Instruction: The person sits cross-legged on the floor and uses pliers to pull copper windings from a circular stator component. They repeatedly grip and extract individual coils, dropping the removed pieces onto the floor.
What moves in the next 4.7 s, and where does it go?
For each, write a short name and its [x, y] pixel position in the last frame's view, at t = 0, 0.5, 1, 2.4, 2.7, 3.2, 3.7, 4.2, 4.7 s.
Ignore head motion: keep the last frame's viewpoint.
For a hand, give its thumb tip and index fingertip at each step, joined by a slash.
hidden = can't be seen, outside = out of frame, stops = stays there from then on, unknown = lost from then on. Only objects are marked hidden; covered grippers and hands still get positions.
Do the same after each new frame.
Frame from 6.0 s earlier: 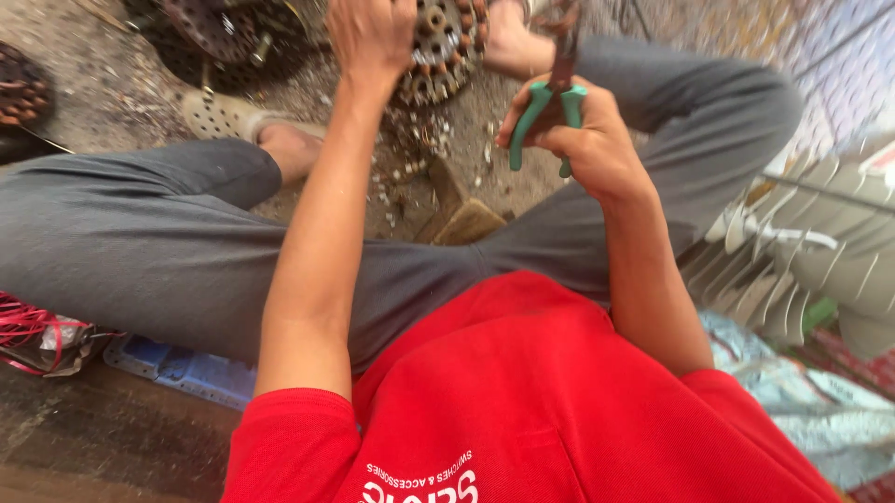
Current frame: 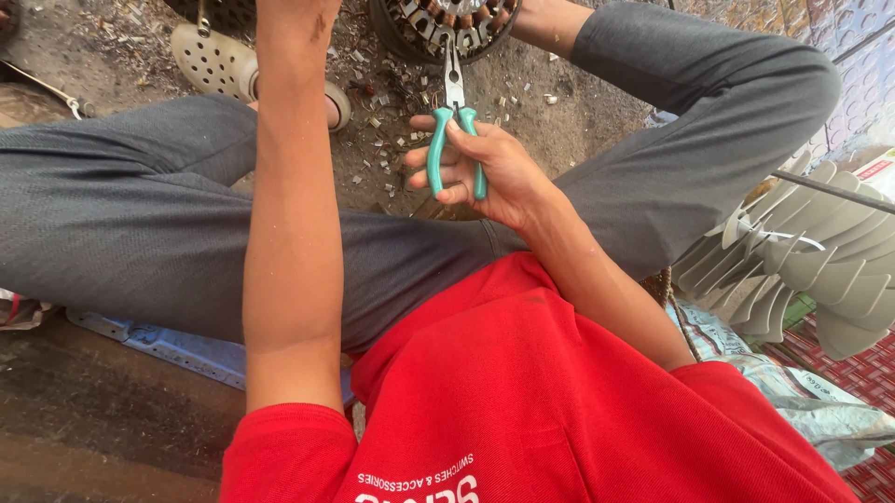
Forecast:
teal-handled needle-nose pliers: [454, 109] [481, 103] [564, 100] [507, 73] [520, 67] [487, 45] [511, 65] [524, 126] [562, 75]
right hand: [453, 117]/[416, 120] [481, 122]/[443, 113] [562, 129]/[561, 91] [500, 85]/[503, 53] [516, 84]/[523, 51] [484, 69]/[484, 63] [504, 116]/[489, 101] [543, 148]/[538, 138] [582, 100]/[570, 79]

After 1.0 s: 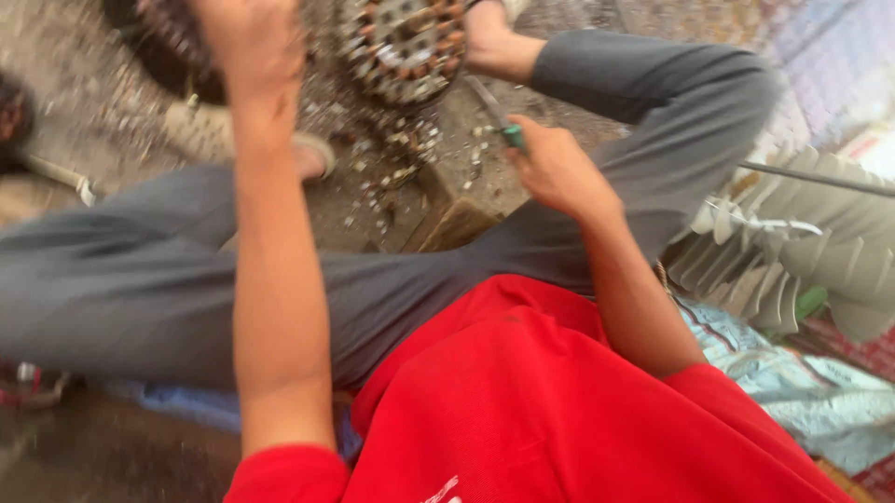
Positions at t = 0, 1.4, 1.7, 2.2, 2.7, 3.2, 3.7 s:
teal-handled needle-nose pliers: [505, 126] [449, 113] [457, 106] [435, 91] [445, 106] [482, 155] [501, 105]
round stator with copper windings: [403, 42] [373, 50] [369, 51] [371, 45] stops
left hand: outside [330, 4]/[310, 12] [326, 2]/[307, 18] outside/[324, 1] outside outside outside
right hand: [508, 152]/[501, 119] [444, 123]/[442, 96] [455, 120]/[458, 91] [436, 112]/[435, 107] [448, 150]/[432, 140] [503, 172]/[499, 164] [524, 123]/[510, 107]

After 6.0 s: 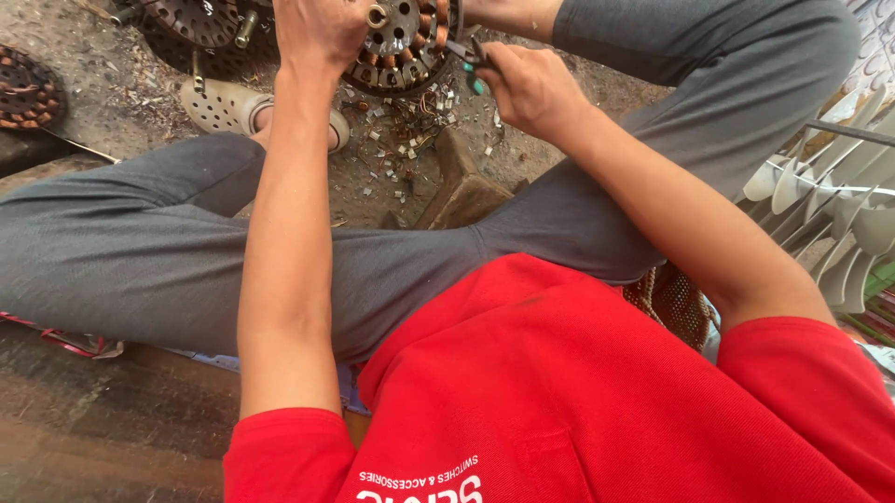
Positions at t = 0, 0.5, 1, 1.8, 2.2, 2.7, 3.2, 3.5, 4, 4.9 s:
teal-handled needle-nose pliers: [475, 63] [472, 45] [483, 34] [496, 38] [490, 59] [505, 36] [486, 86] [494, 68] [487, 71] [459, 119]
right hand: [479, 67]/[485, 59] [474, 53]/[487, 40] [484, 45]/[494, 10] [509, 58]/[516, 54] [491, 99]/[497, 88] [492, 54]/[511, 39] [480, 100]/[477, 139] [484, 86]/[497, 75] [475, 80]/[466, 111] [445, 149]/[456, 142]

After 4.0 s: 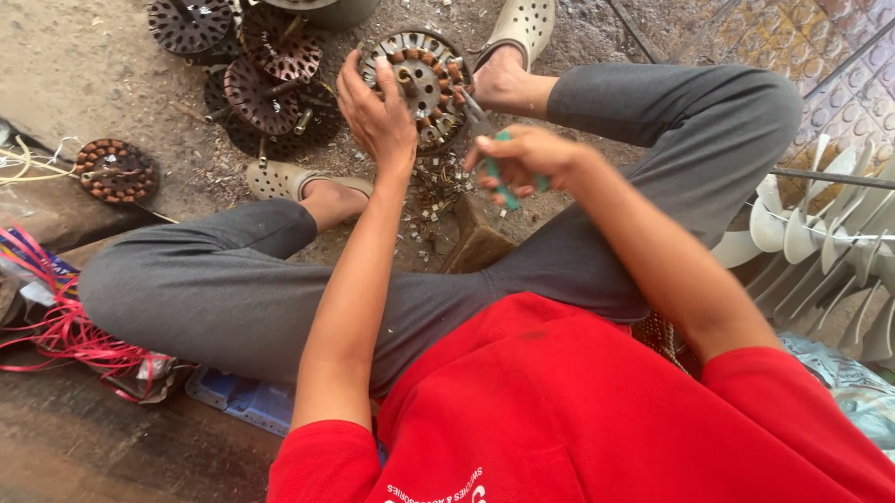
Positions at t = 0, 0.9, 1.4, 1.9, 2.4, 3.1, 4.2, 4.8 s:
teal-handled needle-nose pliers: [487, 134] [466, 173] [468, 99] [482, 122] [470, 125] [485, 134] [481, 113] [478, 97]
round stator with copper windings: [411, 88] [398, 86] [397, 92] [389, 101] stops
left hand: [378, 61]/[355, 52] [372, 27]/[365, 17] [376, 41]/[368, 31] [346, 24]/[361, 10] [434, 59]/[430, 42] [317, 36]/[310, 30] [346, 195]/[346, 187] [361, 213]/[357, 201]
right hand: [476, 140]/[471, 167] [455, 197]/[465, 194] [486, 120]/[478, 79] [480, 144]/[474, 156] [480, 148]/[477, 150] [499, 154]/[505, 149] [489, 130]/[493, 129] [483, 108]/[485, 107]

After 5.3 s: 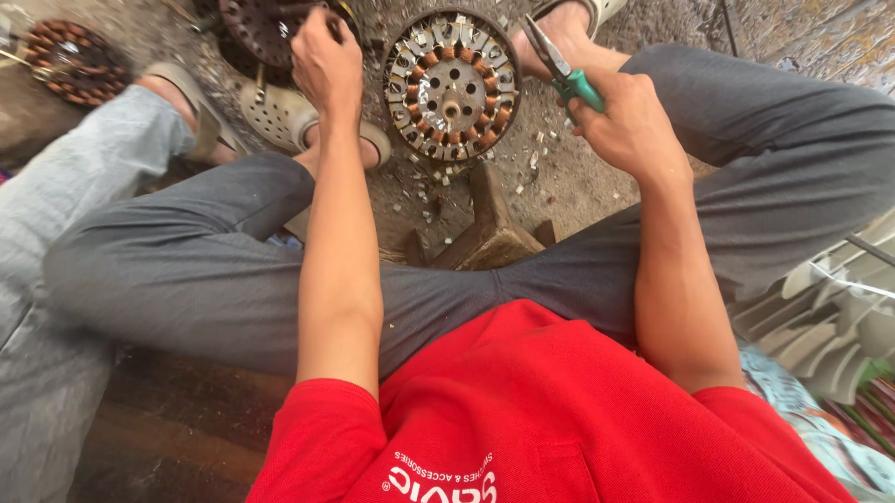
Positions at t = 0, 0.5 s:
left hand: [338, 21]/[331, 19] outside
right hand: [574, 101]/[573, 93] [582, 123]/[577, 112]

